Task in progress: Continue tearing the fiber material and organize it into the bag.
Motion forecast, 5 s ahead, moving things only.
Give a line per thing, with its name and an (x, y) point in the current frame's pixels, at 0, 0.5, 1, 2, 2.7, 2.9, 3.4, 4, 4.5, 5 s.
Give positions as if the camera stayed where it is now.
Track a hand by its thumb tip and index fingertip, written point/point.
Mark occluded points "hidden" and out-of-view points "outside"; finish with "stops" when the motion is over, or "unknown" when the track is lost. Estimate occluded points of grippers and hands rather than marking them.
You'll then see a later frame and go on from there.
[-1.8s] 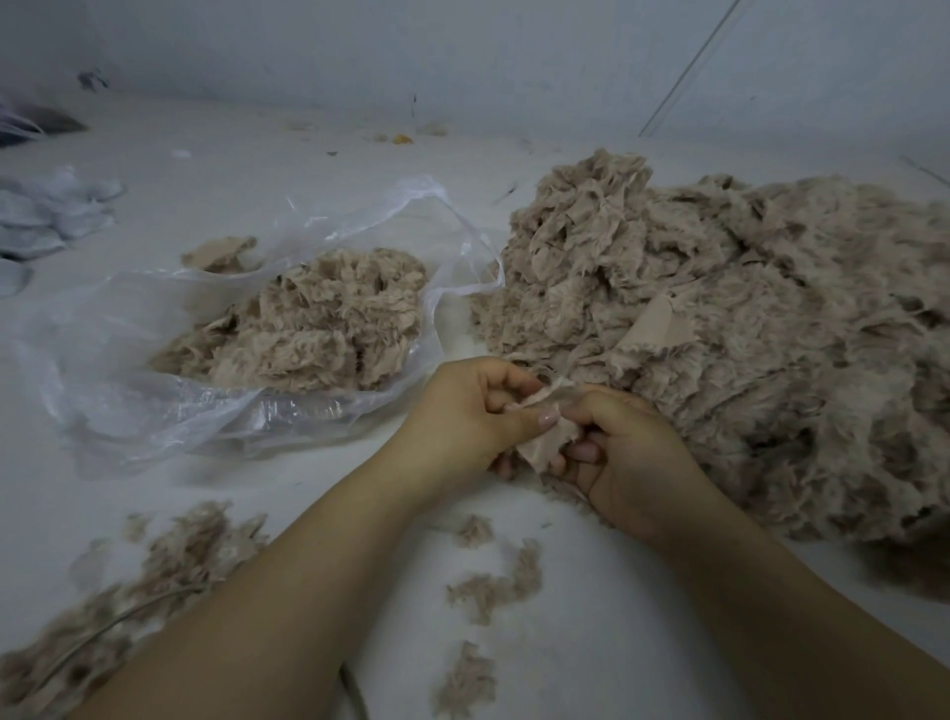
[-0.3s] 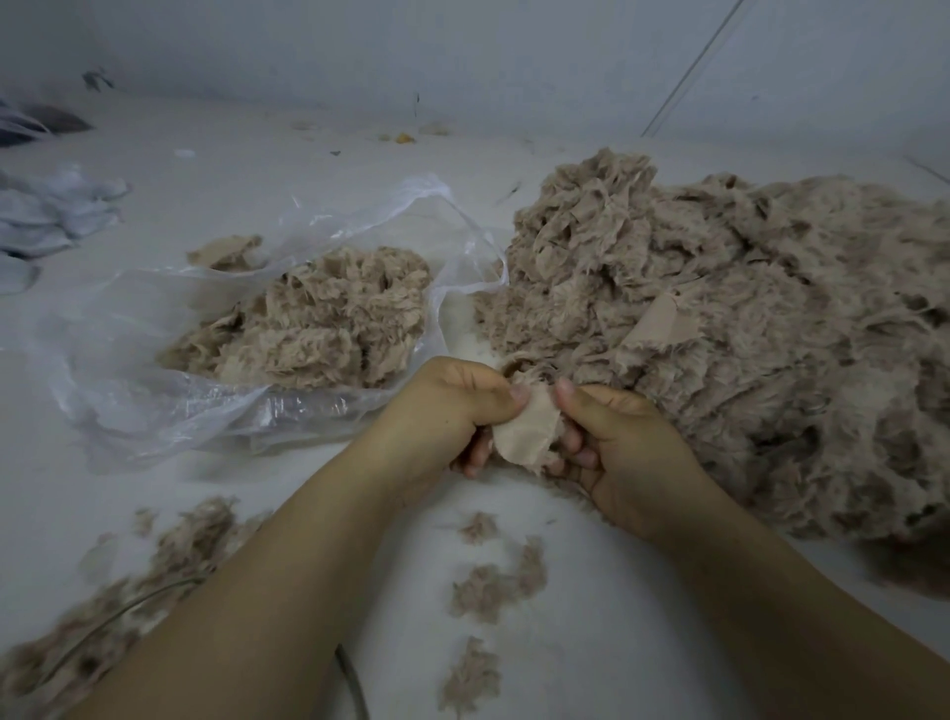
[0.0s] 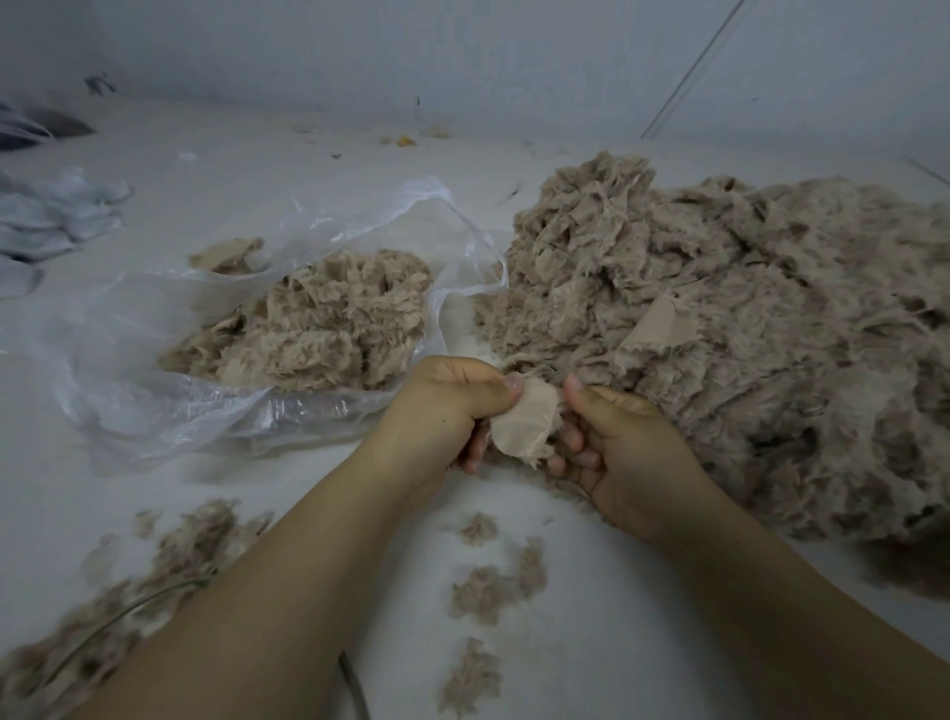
beige fiber piece: (524, 420) (520, 393) (314, 283) stops
beige fiber piece: hidden hidden hidden (559, 392) (549, 385) (560, 416) (545, 416) (534, 406) (552, 415) (540, 408)
left hand: (519, 379)/(505, 420) (524, 387)/(512, 430) (516, 375)/(501, 337) (549, 408)/(545, 422) (539, 391)/(534, 418) (559, 425)/(557, 453) (529, 419)/(535, 434) (513, 361)/(512, 401) (556, 395)/(530, 423) (522, 380)/(523, 403)
right hand: (564, 372)/(543, 406) (541, 404)/(535, 426) (551, 380)/(538, 420) (542, 407)/(534, 397) (550, 380)/(541, 405) (557, 376)/(538, 405) (561, 378)/(563, 403) (543, 399)/(520, 409) (555, 388)/(517, 398) (548, 394)/(573, 414)

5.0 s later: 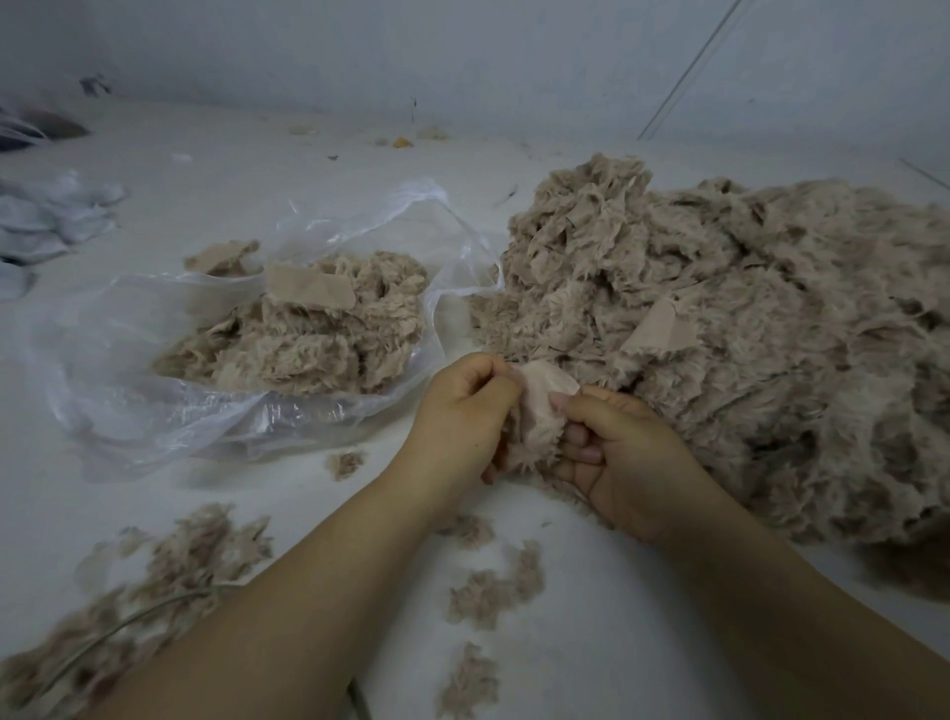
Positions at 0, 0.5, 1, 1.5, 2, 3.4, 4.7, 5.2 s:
beige fiber piece: (537, 411) (544, 418) (533, 416) (543, 405) (560, 409) (400, 287) (220, 258) (220, 258)
beige fiber piece: hidden hidden hidden hidden hidden hidden (544, 424) (520, 418)
left hand: (520, 382)/(521, 406) (528, 374)/(534, 420) (538, 423)/(522, 450) (520, 420)/(488, 467) (539, 414)/(492, 440) (434, 323)/(438, 324) (557, 412)/(538, 404) (530, 399)/(531, 409)
right hand: (546, 396)/(570, 417) (543, 394)/(521, 397) (554, 390)/(535, 411) (558, 389)/(545, 402) (545, 394)/(523, 400) (554, 387)/(542, 419) (542, 403)/(546, 425) (553, 382)/(554, 410)

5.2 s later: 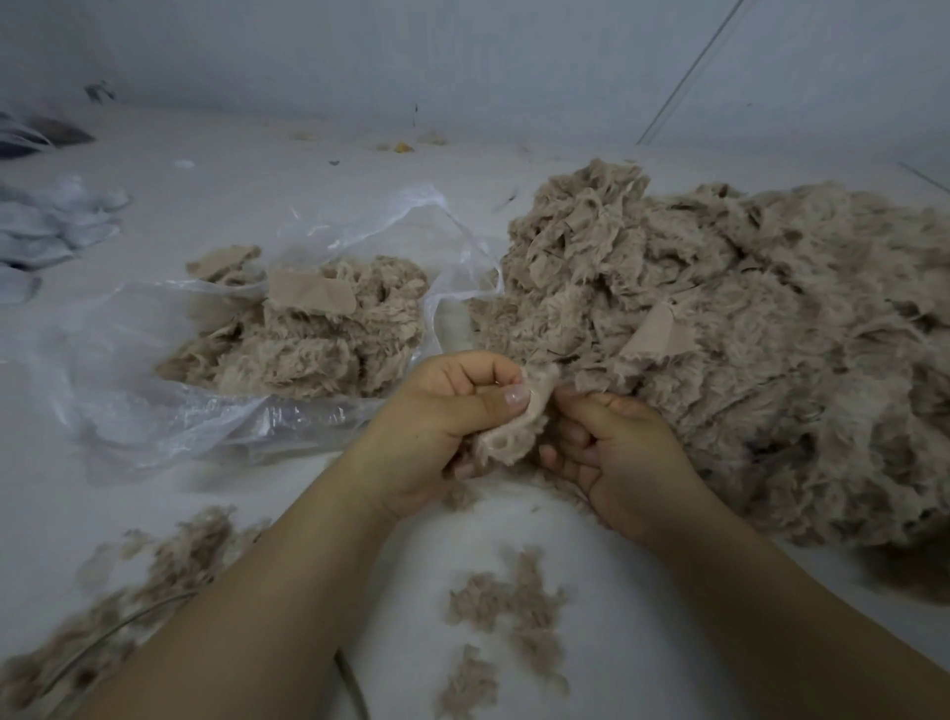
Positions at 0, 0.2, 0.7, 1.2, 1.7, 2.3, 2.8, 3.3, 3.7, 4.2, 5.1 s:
beige fiber piece: (518, 420) (543, 446) (490, 362) (554, 390) (556, 398) (544, 412) (524, 427) (372, 240) (237, 256) stops
beige fiber piece: hidden hidden hidden hidden hidden hidden hidden hidden (507, 420) (528, 408) (551, 409)
left hand: (528, 401)/(529, 411) (555, 420)/(574, 428) (462, 356)/(474, 360) (533, 385)/(528, 381) (502, 365)/(486, 387) (551, 455)/(538, 476) (495, 368)/(499, 390) (413, 297)/(424, 303) (483, 410)/(487, 417) (507, 376)/(490, 421) (548, 397)/(513, 441)
right hand: (552, 385)/(552, 412) (546, 399)/(519, 416) (567, 373)/(577, 408) (613, 335)/(537, 399) (553, 386)/(550, 405) (545, 393)/(527, 415) (528, 424)/(512, 441) (548, 392)/(534, 433) (553, 386)/(542, 427) (544, 396)/(529, 400) (569, 368)/(527, 397)

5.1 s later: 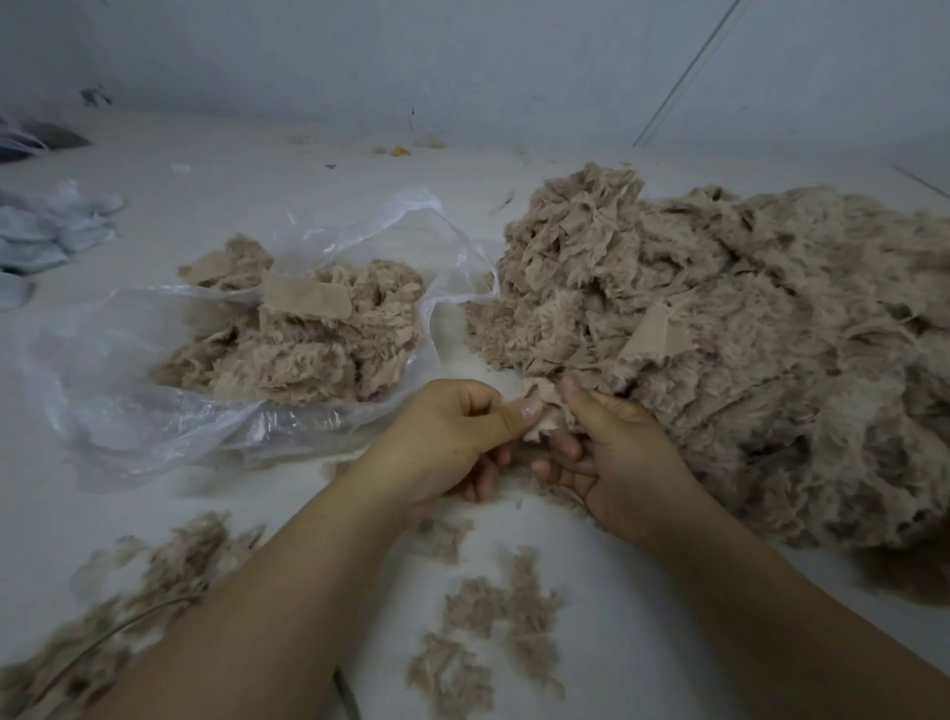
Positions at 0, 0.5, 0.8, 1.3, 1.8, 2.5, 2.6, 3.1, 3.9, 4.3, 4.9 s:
beige fiber piece: (546, 413) (532, 432) (523, 411) (525, 414) (539, 416) (523, 419) (527, 424) (258, 277) stops
beige fiber piece: hidden hidden hidden hidden hidden hidden hidden (520, 425) (520, 428) (547, 417) (545, 411)
left hand: (543, 400)/(509, 444) (528, 426)/(529, 414) (509, 381)/(508, 424) (507, 378)/(514, 399) (516, 388)/(516, 409) (499, 374)/(493, 416) (507, 385)/(495, 420) (505, 406)/(502, 402) (557, 416)/(560, 417) (567, 435)/(552, 403) (513, 384)/(506, 416)
right hand: (564, 372)/(523, 400) (544, 387)/(518, 422) (529, 424)/(531, 435) (542, 382)/(530, 424) (542, 407)/(543, 421) (545, 392)/(523, 424) (543, 395)/(510, 422) (562, 379)/(557, 425) (549, 380)/(548, 418) (550, 393)/(525, 414) (544, 394)/(530, 415)

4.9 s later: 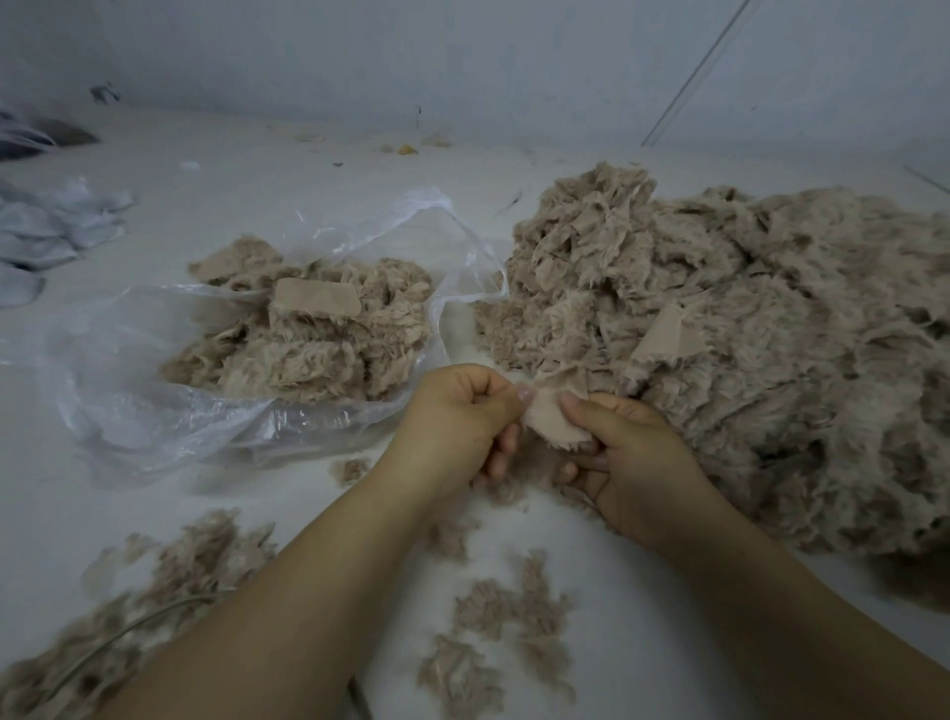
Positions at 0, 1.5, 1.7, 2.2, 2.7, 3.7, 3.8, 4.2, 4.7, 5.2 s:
beige fiber piece: (557, 413) (514, 402) (502, 387) (342, 278) stops
beige fiber piece: hidden hidden hidden hidden (528, 408) (532, 413) (532, 407) (528, 431) (526, 460) (533, 439)
left hand: (523, 385)/(516, 417) (503, 363)/(496, 411) (483, 360)/(493, 371) (537, 446)/(527, 450) (523, 423)/(517, 401) (527, 376)/(504, 373) (535, 409)/(524, 400) (542, 416)/(541, 411) (532, 396)/(530, 427) (545, 408)/(510, 450)
right hand: (554, 395)/(541, 416) (555, 392)/(540, 432) (538, 414)/(545, 429) (570, 381)/(577, 428) (565, 381)/(573, 425) (542, 419)/(532, 420) (545, 410)/(533, 412) (539, 412)/(537, 432) (537, 424)/(525, 444) (550, 403)/(522, 421)

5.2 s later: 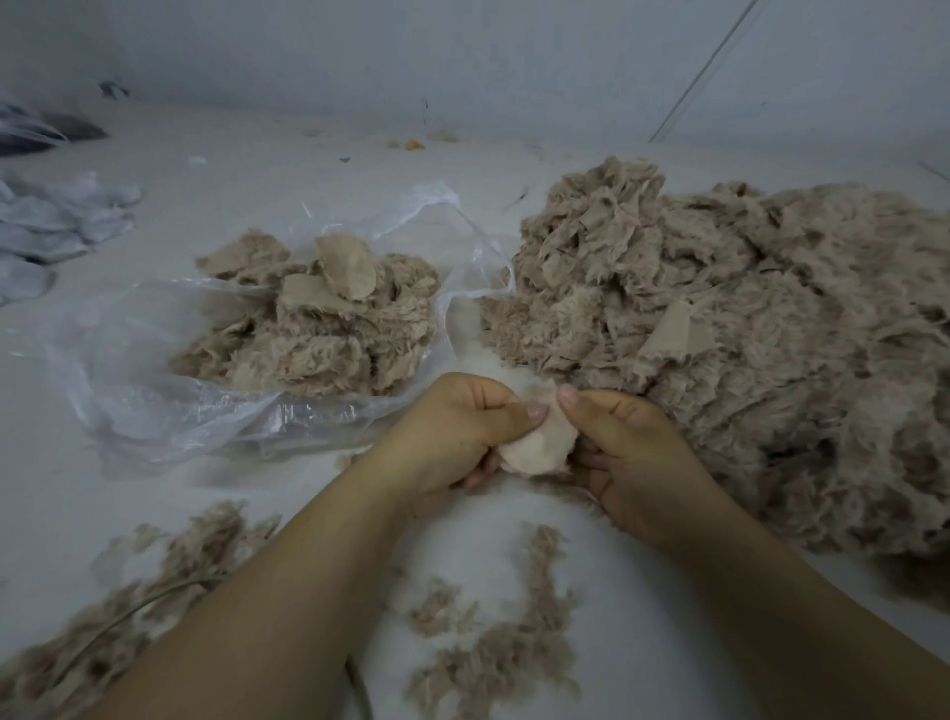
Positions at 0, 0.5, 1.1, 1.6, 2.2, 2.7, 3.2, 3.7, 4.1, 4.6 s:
beige fiber piece: (539, 435) (365, 245) stops
beige fiber piece: hidden hidden (558, 378) (521, 408) (519, 393) (477, 335) (358, 240) stops
beige fiber piece: hidden hidden hidden (526, 465) (528, 433) (531, 421) (562, 400) (538, 419) (543, 422) (536, 401)
left hand: (550, 404)/(515, 446) (477, 361)/(481, 354) (528, 403)/(564, 363) (541, 403)/(553, 386) (514, 376)/(514, 376) (439, 336)/(443, 337) (556, 404)/(555, 417) (531, 382)/(534, 402) (530, 379)/(532, 403) (529, 386)/(503, 416)
right hand: (556, 399)/(527, 417) (574, 380)/(576, 427) (587, 374)/(582, 428) (557, 391)/(546, 396) (539, 412)/(530, 403) (557, 401)/(561, 419) (567, 375)/(571, 425) (539, 391)/(540, 423) (552, 388)/(542, 420) (548, 401)/(549, 438)

